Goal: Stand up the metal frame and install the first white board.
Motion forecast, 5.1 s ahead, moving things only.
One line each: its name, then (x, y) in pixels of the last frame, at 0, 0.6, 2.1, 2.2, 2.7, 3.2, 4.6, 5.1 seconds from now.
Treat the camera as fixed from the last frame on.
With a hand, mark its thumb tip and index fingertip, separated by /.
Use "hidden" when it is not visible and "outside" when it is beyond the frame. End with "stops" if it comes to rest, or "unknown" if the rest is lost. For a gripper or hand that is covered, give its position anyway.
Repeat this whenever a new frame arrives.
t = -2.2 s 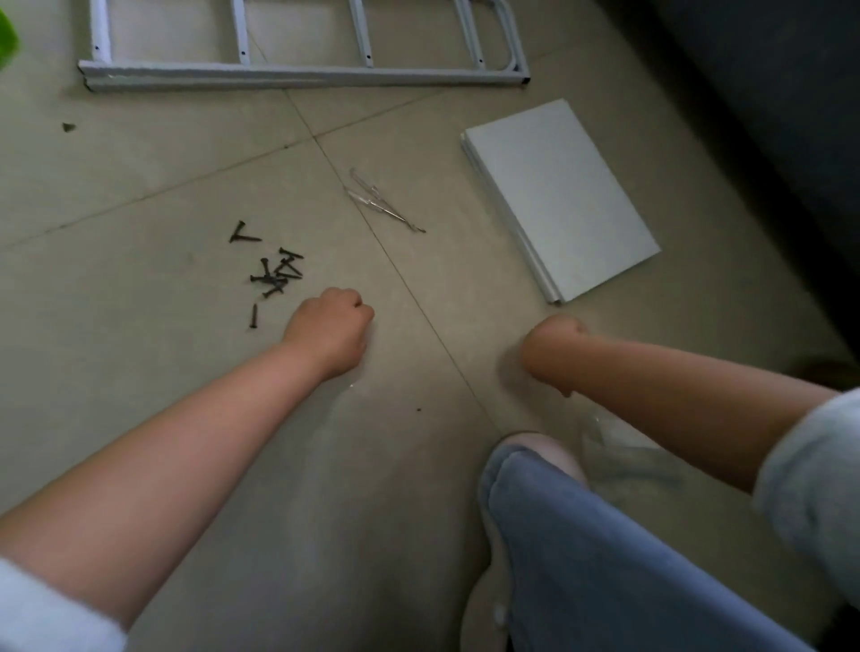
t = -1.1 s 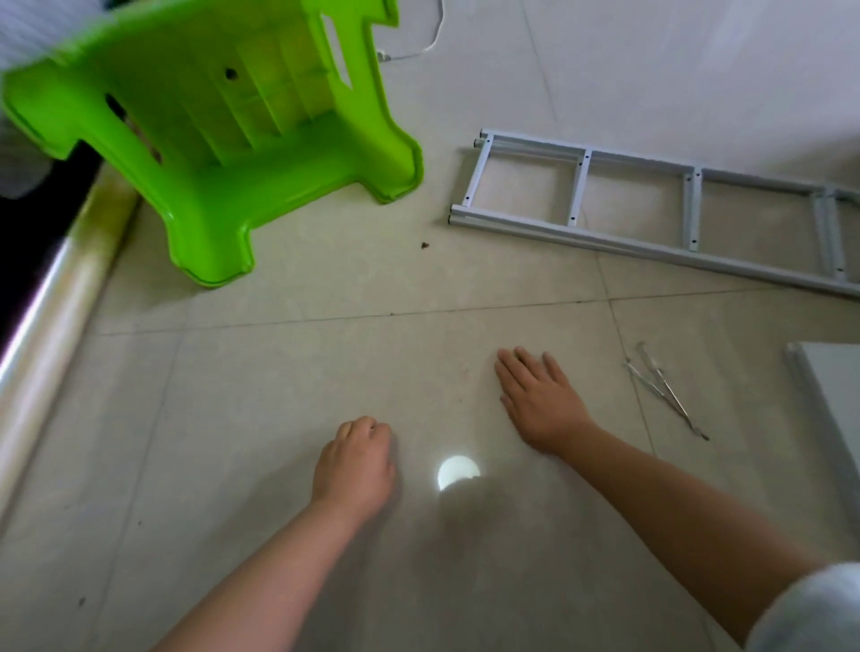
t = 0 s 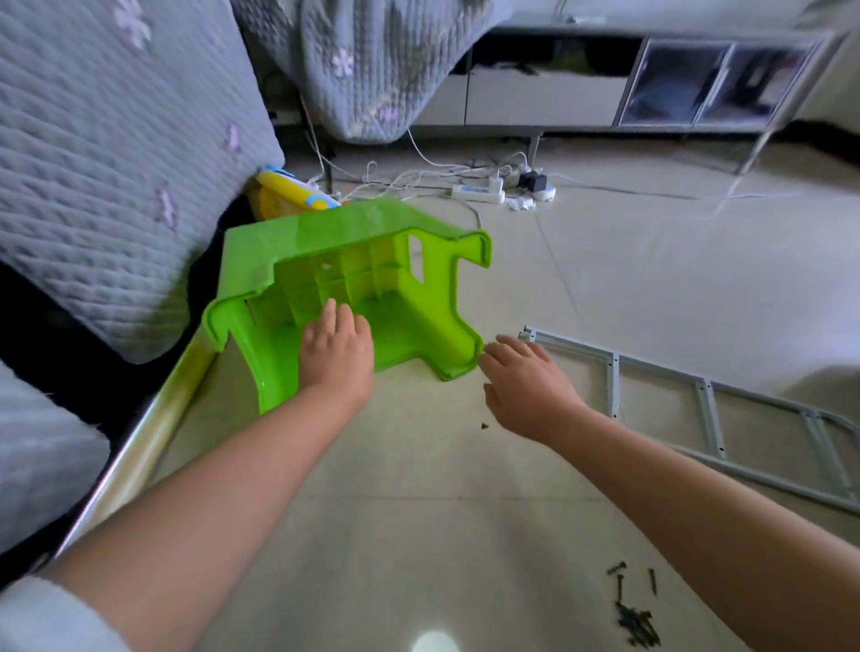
green plastic stool: (352, 285) (336, 308) (317, 350) stops
white metal ladder frame: (701, 417) (701, 417) (727, 409) (729, 410) (820, 393) outside (358, 464) (358, 477)
left hand: (355, 340)/(353, 314) (235, 294)/(240, 288) (521, 501)/(520, 470) (524, 500)/(519, 475) (579, 376)/(564, 353) (679, 317)/(636, 352) (290, 590)/(287, 586) (302, 617)/(286, 543)
right hand: (483, 380)/(471, 350) (425, 274)/(427, 263) (635, 421)/(654, 432) (632, 417)/(658, 435) (686, 412)/(724, 436) (781, 581)/(820, 569) (468, 526)/(441, 473) (483, 536)/(448, 491)

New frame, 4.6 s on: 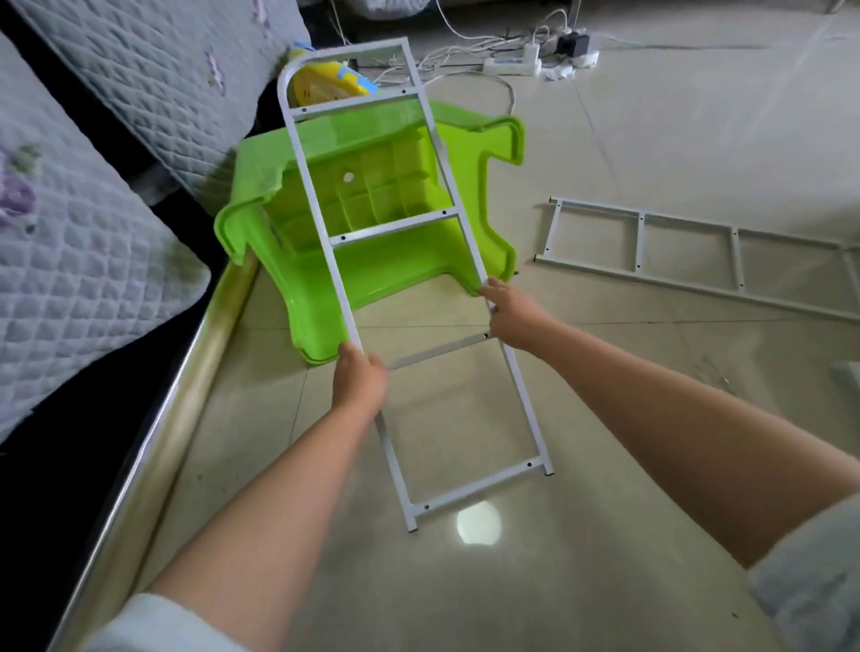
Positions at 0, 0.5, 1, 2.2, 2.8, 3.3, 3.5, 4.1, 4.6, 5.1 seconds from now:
white metal ladder frame: (407, 276) (407, 293) (397, 287) (410, 300) (410, 300) (410, 300) (410, 300) (414, 304) (393, 237) (383, 224)
white board: outside outside outside outside (762, 315) (697, 362) (734, 382) (772, 428) (646, 385) (395, 359)
left hand: (362, 353)/(359, 357) (372, 377)/(355, 330) (506, 391)/(498, 403) (682, 436)/(705, 406) (633, 300)/(607, 229) (601, 331)/(575, 324) (627, 327)/(616, 317) (444, 389)/(448, 386) (393, 293)/(383, 290) (366, 268)/(361, 266)
right hand: (499, 315)/(476, 283) (511, 329)/(482, 302) (664, 388)/(643, 381) outside (841, 347)/(832, 342) (725, 374)/(716, 344) (739, 339)/(746, 312) (787, 344)/(807, 335) (659, 302)/(686, 290) (457, 310)/(487, 299)

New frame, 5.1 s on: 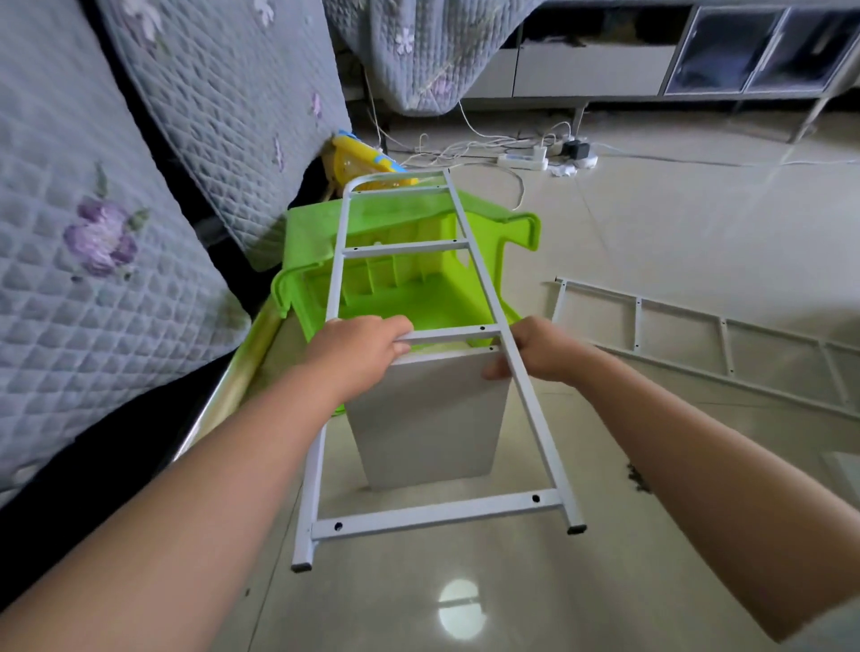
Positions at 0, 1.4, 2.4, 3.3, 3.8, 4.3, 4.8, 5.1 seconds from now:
white metal ladder frame: (417, 293) (422, 310) (417, 313) (418, 312) (418, 306) (417, 310) (414, 317) (409, 314)
white board: (430, 417) (429, 417) (428, 421) (427, 421) (439, 422) (441, 423) (458, 434) (458, 434)
left hand: (408, 333)/(401, 330) (363, 371)/(348, 375) (357, 374)/(338, 382) (357, 376)/(334, 381) (432, 373)/(421, 350) (437, 356)/(422, 371) (488, 344)/(493, 319) (549, 320)/(531, 294)
right hand: (483, 375)/(513, 368) (503, 342)/(500, 340) (492, 359)/(499, 356) (489, 351)/(500, 350) (521, 354)/(487, 343) (532, 322)/(497, 316) (555, 329)/(514, 319) (621, 376)/(596, 374)

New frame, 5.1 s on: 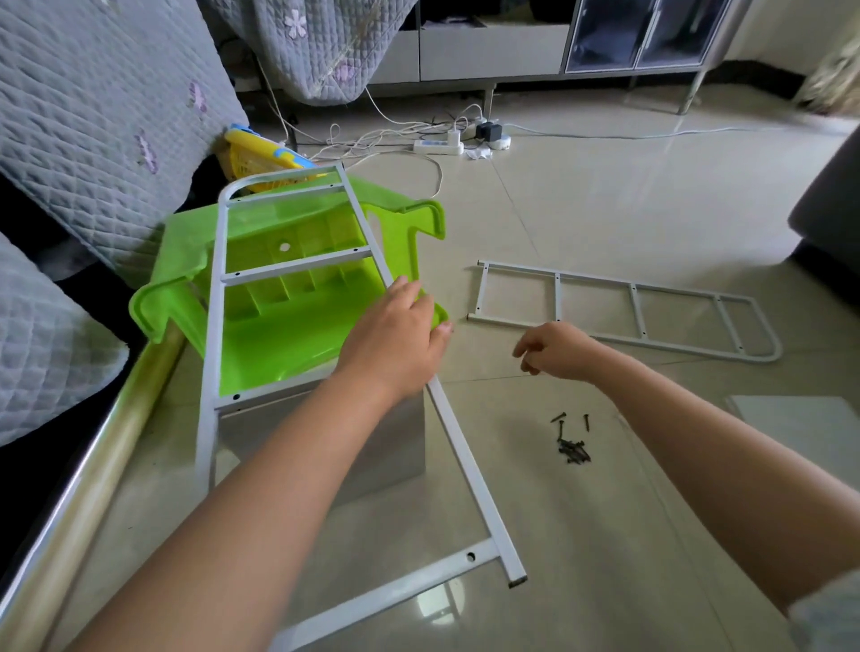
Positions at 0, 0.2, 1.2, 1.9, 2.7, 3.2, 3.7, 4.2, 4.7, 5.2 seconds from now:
white board: (376, 444) (376, 444) (376, 444) (376, 444) (334, 446) (326, 451) (322, 442) stops
black screw: hidden hidden (570, 430) (444, 302) (396, 323) (399, 328) (397, 334) (398, 354) stops
left hand: (445, 310)/(428, 284) (452, 309)/(428, 287) (440, 313)/(424, 290) (352, 373)/(326, 374) (238, 413)/(204, 432) (257, 413)/(225, 435) (306, 385)/(326, 351) (307, 382)/(307, 335) stops
right hand: (534, 355)/(512, 356) (569, 419)/(565, 421) (584, 430)/(578, 431) (447, 292)/(442, 295) (395, 308)/(401, 305) (395, 307)/(400, 302) (393, 319)/(391, 314) (405, 351)/(396, 351) (393, 343)/(380, 347) (389, 341)/(415, 351)

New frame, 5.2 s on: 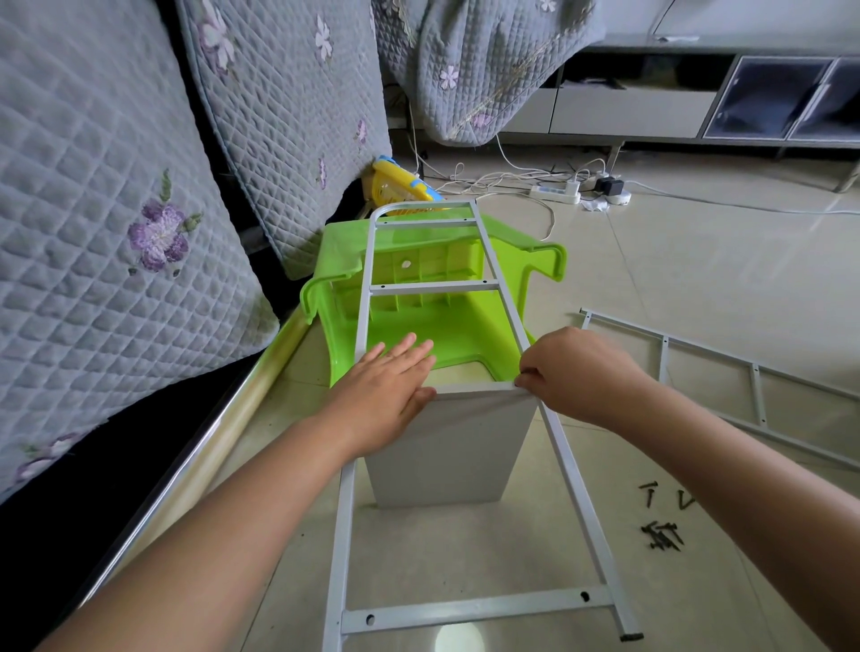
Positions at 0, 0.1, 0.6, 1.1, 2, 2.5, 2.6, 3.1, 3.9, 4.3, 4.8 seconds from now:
clear-handled screwdriver: (749, 528) (749, 528) (749, 528) (749, 528) (749, 528) (746, 537) (748, 530) (699, 392) (564, 229) (515, 278) (542, 302)
left hand: (440, 376)/(440, 343) (434, 383)/(440, 343) (443, 387)/(441, 345) (463, 391)/(453, 336) (597, 393)/(561, 360) (585, 388)/(551, 364) (586, 387)/(552, 364) (595, 374)/(569, 350) (475, 387)/(469, 367) (442, 389)/(424, 397) (448, 387)/(425, 357)
right hand: (512, 362)/(532, 376) (509, 363)/(533, 378) (513, 366)/(502, 371) (568, 335)/(571, 347) (796, 567)/(794, 564) (788, 585)/(782, 588) (790, 563)/(787, 567) (740, 384)/(731, 384) (573, 255)/(550, 245) (533, 298)/(511, 277) (528, 316)/(537, 302)

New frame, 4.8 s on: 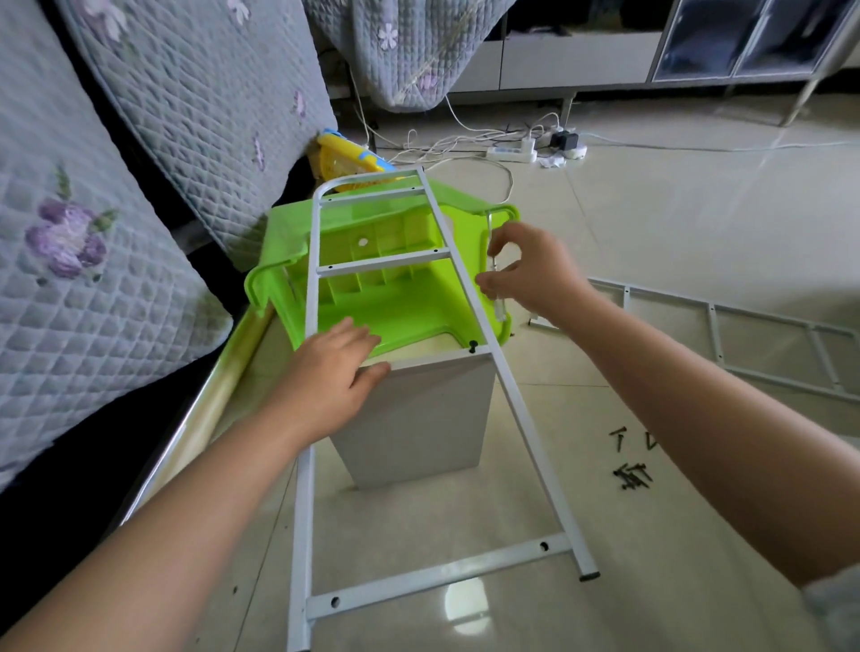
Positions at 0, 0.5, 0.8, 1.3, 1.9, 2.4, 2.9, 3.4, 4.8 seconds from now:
clear-handled screwdriver: (493, 266) (484, 270) (479, 257) (490, 283) (498, 291) (499, 294) (495, 299) (486, 300) (489, 313)
left hand: (399, 365)/(380, 336) (377, 349)/(361, 312) (387, 354)/(361, 307) (390, 359)/(345, 310) (395, 355)/(344, 310) (388, 357)/(347, 308) (386, 356)/(347, 309) (381, 353)/(340, 310) (387, 356)/(351, 311)
right hand: (479, 282)/(485, 267) (501, 264)/(471, 257) (495, 269)/(474, 269) (478, 226)/(499, 240) (478, 243)/(500, 252) (478, 240)/(524, 266) (469, 234)/(531, 258) (466, 257)/(474, 261) (468, 266)/(519, 275)

